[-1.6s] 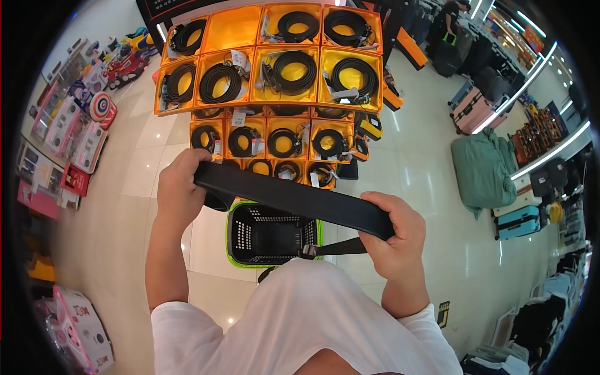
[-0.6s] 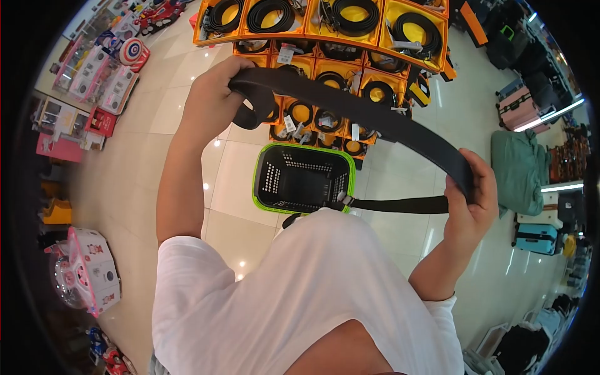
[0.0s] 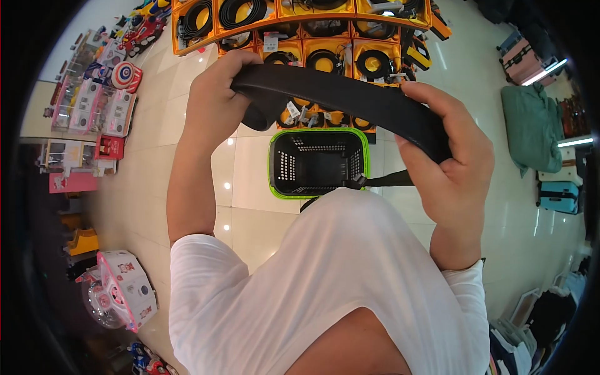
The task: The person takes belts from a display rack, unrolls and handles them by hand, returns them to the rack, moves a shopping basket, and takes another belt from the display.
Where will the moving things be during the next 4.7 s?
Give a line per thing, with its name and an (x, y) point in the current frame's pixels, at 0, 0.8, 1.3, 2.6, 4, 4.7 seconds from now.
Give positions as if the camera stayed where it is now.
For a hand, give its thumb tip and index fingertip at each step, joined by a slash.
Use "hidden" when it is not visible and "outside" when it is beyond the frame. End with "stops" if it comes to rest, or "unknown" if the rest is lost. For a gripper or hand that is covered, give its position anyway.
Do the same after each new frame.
black leather belt: (352, 96) (362, 112) (349, 88) (393, 75) (372, 109) (355, 114)
left hand: (248, 84)/(257, 63) (233, 98)/(241, 79) (241, 56)/(229, 42) (366, 80)/(389, 72) (354, 111)/(364, 87) (351, 124)/(347, 96)
right hand: (411, 135)/(409, 90) (441, 164)/(442, 114) (425, 162)/(433, 110) (388, 98)/(417, 73) (372, 128)/(384, 95) (364, 132)/(375, 103)

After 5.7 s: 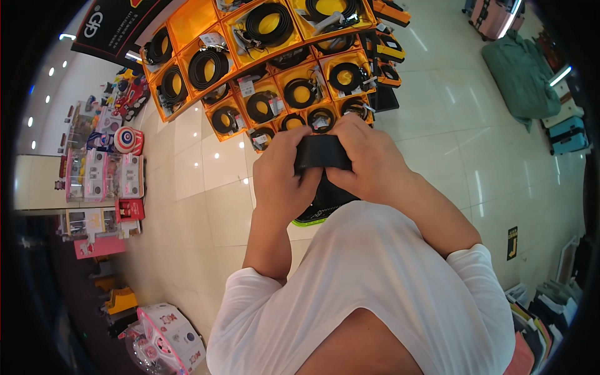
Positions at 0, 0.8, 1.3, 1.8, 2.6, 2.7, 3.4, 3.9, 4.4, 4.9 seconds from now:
black leather belt: (322, 152) (326, 153) (323, 142) (321, 162) (315, 164) (314, 162) (318, 167) (313, 158) (311, 165) (324, 169)
left hand: (313, 157)/(307, 130) (338, 171)/(311, 131) (308, 167)/(296, 136) (351, 179)/(317, 141) (343, 177)/(310, 144) (332, 173)/(297, 142) (346, 182)/(315, 144) (282, 181)/(281, 140) (323, 182)/(291, 146) (336, 184)/(297, 143)
right hand: (328, 168)/(339, 139) (341, 162)/(341, 136) (332, 157)/(336, 128) (333, 171)/(331, 146) (326, 175)/(322, 146) (325, 175)/(322, 144) (331, 179)/(327, 152) (323, 173)/(325, 141) (312, 186)/(321, 147) (329, 182)/(333, 151)

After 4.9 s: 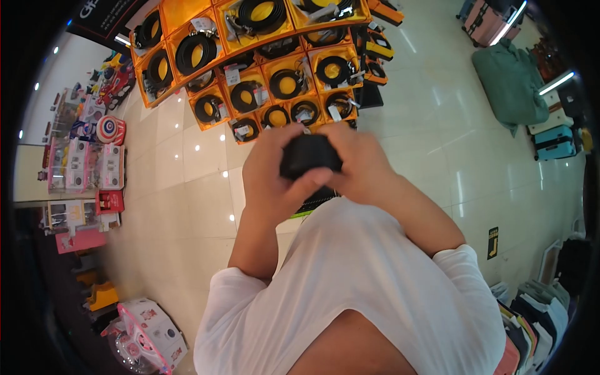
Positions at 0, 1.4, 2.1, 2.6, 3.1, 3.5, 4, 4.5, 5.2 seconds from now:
black leather belt: (309, 156) (304, 160) (300, 150) (294, 149) (304, 154) (286, 135) (292, 157) (291, 146) (292, 141)
left hand: (322, 170)/(283, 127) (315, 176)/(292, 129) (307, 175)/(277, 135) (306, 165)/(274, 136) (316, 173)/(288, 128) (278, 153)/(259, 123) (319, 178)/(284, 140) (289, 160)/(257, 123) (291, 154)/(262, 118)
right hand: (314, 170)/(319, 138) (314, 169)/(310, 138) (314, 163)/(315, 129) (306, 168)/(304, 131) (313, 167)/(310, 133) (299, 154)/(304, 120) (298, 174)/(298, 135) (309, 161)/(308, 123) (311, 159)/(308, 120)

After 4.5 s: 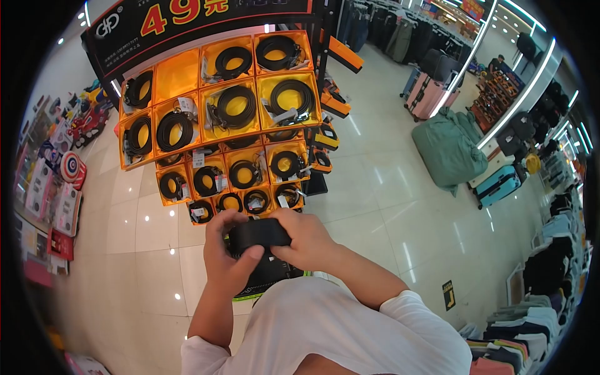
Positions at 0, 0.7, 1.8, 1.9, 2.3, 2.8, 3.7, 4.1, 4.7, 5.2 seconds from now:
black leather belt: (258, 235) (258, 231) (227, 179) (211, 157) (169, 146) (144, 141) (166, 72) stops
left hand: (260, 247)/(233, 215) (260, 242)/(236, 211) (211, 207)/(201, 176) (195, 205)/(206, 175) (179, 199)/(220, 159) (131, 170)/(161, 143) (162, 70)/(169, 76) (170, 72)/(175, 80) (173, 75)/(172, 88) (164, 86)/(163, 83)
right hand: (270, 247)/(270, 217) (272, 246)/(270, 215) (239, 166)/(243, 139) (230, 136)/(230, 123) (185, 106)/(177, 111) (156, 123)/(159, 114) (176, 65)/(187, 66) (181, 63)/(189, 76) (172, 79)/(194, 67) (182, 81)/(192, 69)

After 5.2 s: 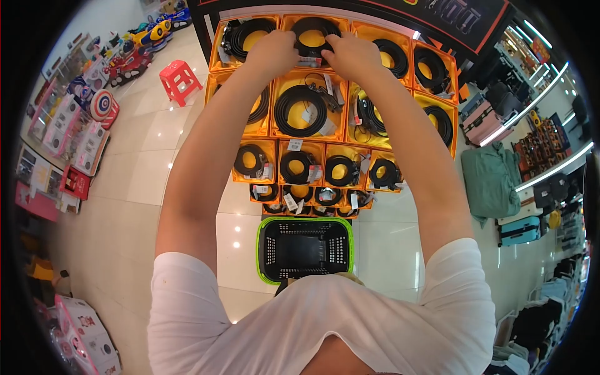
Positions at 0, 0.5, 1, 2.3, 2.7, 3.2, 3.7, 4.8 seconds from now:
black shopping basket with green handles: (305, 250) (305, 250) (305, 250) (305, 250) (305, 250) (301, 251) (301, 248) (187, 294)
left hand: (296, 47)/(290, 42) (298, 53)/(296, 36) (284, 42)/(281, 21) (286, 321)/(277, 321) (268, 280)/(261, 279) (261, 255)/(256, 263) (296, 264)/(294, 271) (179, 321)/(186, 326)
right hand: (323, 51)/(334, 41) (329, 66)/(324, 54) (329, 69)/(323, 52) (398, 270)/(398, 266) (366, 276)/(370, 274) (350, 256)/(356, 255) (343, 256)/(344, 257) (178, 267)/(182, 264)

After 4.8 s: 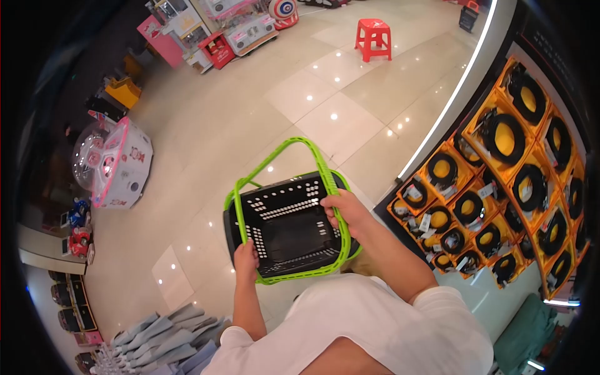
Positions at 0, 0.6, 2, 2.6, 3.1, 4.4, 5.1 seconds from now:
black shopping basket with green handles: (289, 225) (321, 89) (419, 24) (450, 24) (462, 27) (497, 63) (504, 76)
left hand: (249, 238)/(252, 247) (270, 106)/(272, 112) (401, 19)/(400, 22) (436, 17)/(435, 19) (451, 18)/(451, 20) (499, 62)/(497, 61) (509, 82)/(507, 82)
right hand: (322, 202)/(327, 203) (337, 50)/(341, 53) (439, 17)/(440, 19) (467, 23)/(467, 25) (476, 25)/(476, 26) (505, 61)/(504, 62) (504, 69)/(503, 69)

